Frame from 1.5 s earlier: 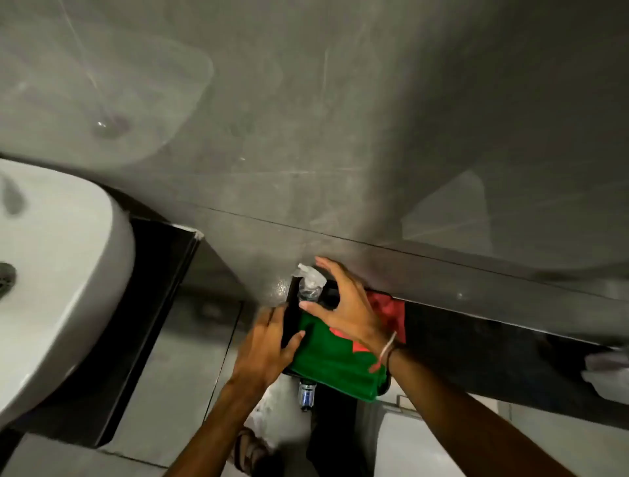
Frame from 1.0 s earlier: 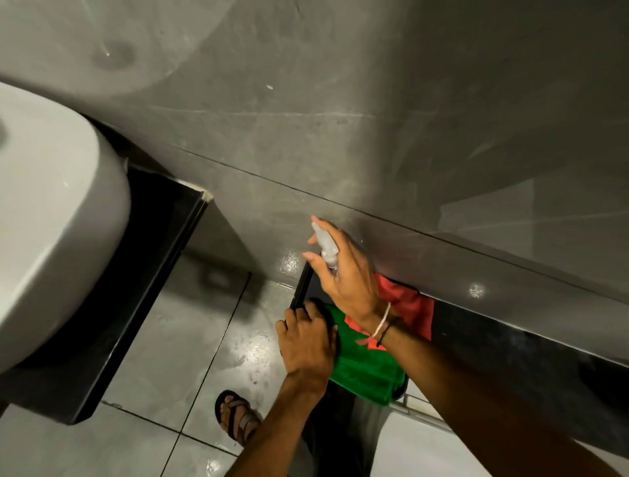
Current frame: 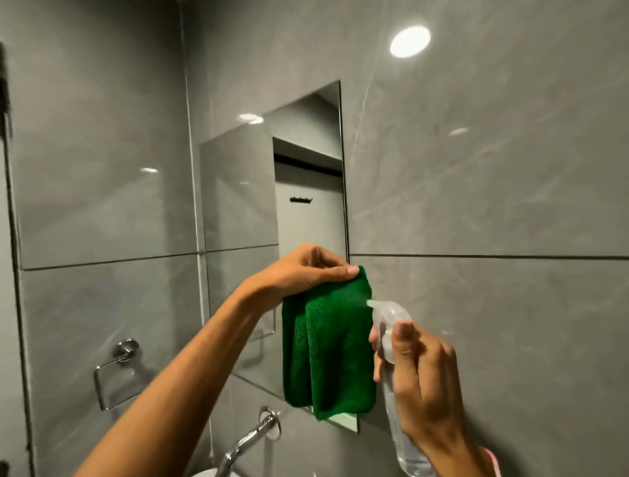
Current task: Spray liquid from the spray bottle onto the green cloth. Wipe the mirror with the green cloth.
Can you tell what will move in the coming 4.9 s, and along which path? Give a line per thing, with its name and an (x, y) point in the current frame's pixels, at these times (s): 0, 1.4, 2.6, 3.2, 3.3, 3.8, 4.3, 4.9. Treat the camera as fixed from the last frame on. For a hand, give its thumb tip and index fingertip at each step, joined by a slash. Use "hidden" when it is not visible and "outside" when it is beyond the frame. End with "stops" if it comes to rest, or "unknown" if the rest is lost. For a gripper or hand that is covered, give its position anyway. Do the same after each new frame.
green cloth: (329, 342) outside (290, 319) (326, 130) (324, 135) (237, 168) (248, 354) (325, 99)
clear spray bottle: (399, 388) outside hidden hidden hidden hidden hidden hidden
left hand: (354, 270)/(353, 283) outside unknown
right hand: (411, 320)/(370, 346) outside (305, 255)/(308, 277) (361, 185)/(375, 134) (358, 186)/(374, 138) (335, 181)/(348, 120) (331, 173)/(341, 115) (368, 179)/(372, 130)

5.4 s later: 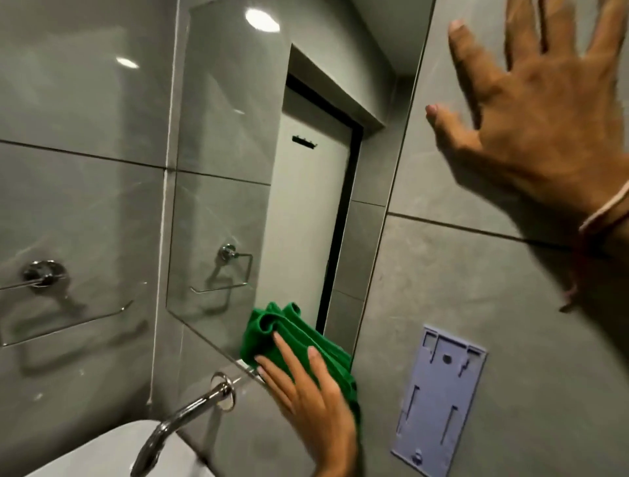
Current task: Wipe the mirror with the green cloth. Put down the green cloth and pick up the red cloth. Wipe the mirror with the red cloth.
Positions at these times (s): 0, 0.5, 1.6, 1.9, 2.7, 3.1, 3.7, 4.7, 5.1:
green cloth: (298, 352) (428, 3) outside outside outside stops
red cloth: hidden hidden hidden outside outside outside outside outside (237, 30)
left hand: (313, 347)/(277, 334) (442, 5)/outside outside outside outside outside outside outside (251, 32)/(249, 4)
right hand: (433, 105)/(472, 13) (595, 16)/outside outside outside outside outside outside (430, 66)/outside (419, 62)/outside

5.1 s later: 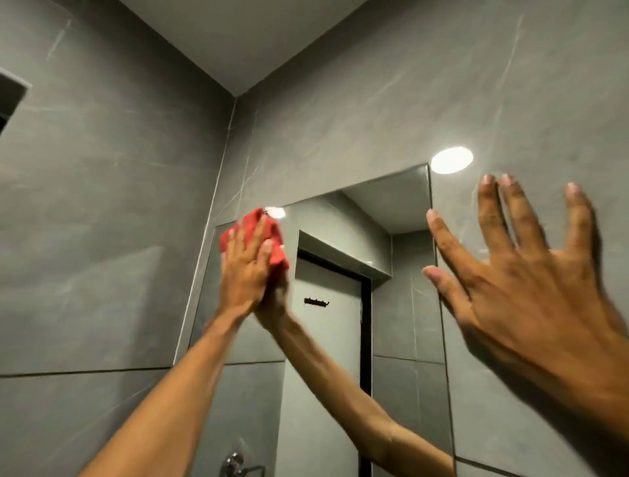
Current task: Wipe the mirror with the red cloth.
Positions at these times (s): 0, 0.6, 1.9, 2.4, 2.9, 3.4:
red cloth: (255, 242) outside outside (486, 119) hidden hidden
left hand: (268, 242)/(266, 221) outside outside (487, 155)/(460, 81) unknown
right hand: (436, 269)/(449, 208) outside (492, 312)/(499, 240) outside/(620, 158) unknown

